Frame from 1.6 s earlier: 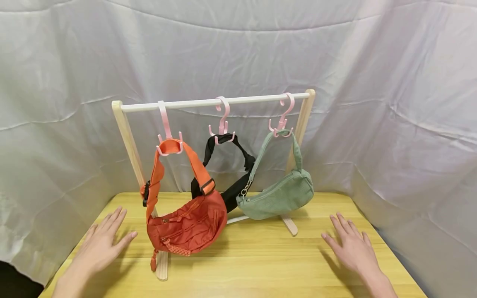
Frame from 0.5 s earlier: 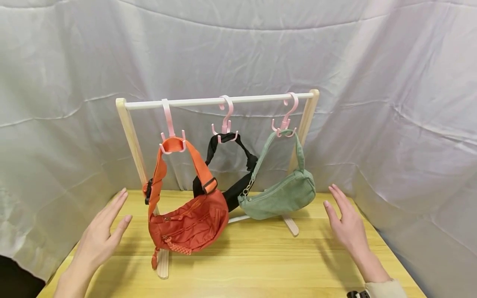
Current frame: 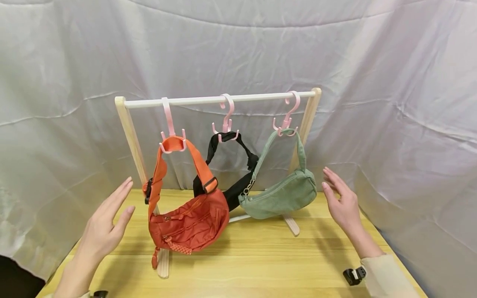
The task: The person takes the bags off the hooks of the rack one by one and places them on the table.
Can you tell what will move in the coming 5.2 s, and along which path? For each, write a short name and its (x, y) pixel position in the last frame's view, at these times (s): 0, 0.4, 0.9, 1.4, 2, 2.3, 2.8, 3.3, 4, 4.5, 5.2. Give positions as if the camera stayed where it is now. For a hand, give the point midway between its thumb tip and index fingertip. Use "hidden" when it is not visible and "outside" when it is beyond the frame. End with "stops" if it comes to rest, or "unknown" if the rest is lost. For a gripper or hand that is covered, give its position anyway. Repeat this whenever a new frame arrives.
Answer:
wooden rack with white rails: (217, 99) (217, 99) (217, 99) (217, 99) (217, 99) (219, 100) (219, 99) (222, 99) (227, 98) stops
left hand: (135, 194) (135, 185) (136, 175) (137, 173) (141, 172) stops
right hand: (325, 176) (320, 162) (312, 146) (310, 140) stops

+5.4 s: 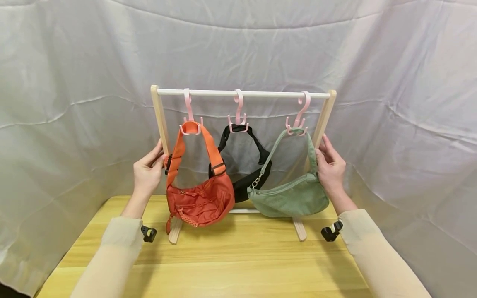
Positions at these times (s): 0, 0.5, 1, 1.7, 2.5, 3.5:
left hand: (166, 147) (165, 148) (162, 153) (164, 156) (168, 136) (185, 110)
right hand: (321, 141) (322, 143) (328, 144) (319, 143) (284, 140) (255, 140)

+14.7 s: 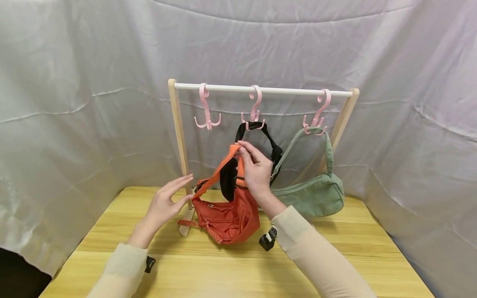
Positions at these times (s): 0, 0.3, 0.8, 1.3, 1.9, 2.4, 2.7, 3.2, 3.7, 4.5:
orange waist bag: (227, 219) (228, 218) (230, 219) (232, 222) (233, 223) (231, 224) (231, 224) (228, 222) (224, 221) (216, 224)
left hand: (194, 188) (198, 194) (200, 201) (201, 203) (200, 203) (197, 200) (194, 199) (189, 193) (186, 185) (186, 182)
right hand: (240, 144) (242, 145) (250, 147) (258, 153) (269, 159) (274, 163) (276, 165) (275, 172) (266, 185) (256, 202)

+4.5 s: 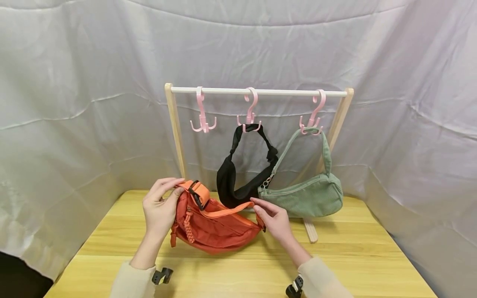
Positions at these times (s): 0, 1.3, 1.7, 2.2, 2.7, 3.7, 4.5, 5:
orange waist bag: (215, 225) (207, 225) (207, 227) (204, 231) (194, 237) (168, 246) (146, 249) (138, 250)
left hand: (185, 184) (177, 184) (175, 186) (168, 190) (154, 197) (127, 206) (108, 209) (102, 210)
right hand: (255, 203) (245, 221) (248, 219) (248, 219) (241, 221) (214, 228) (190, 229) (185, 230)

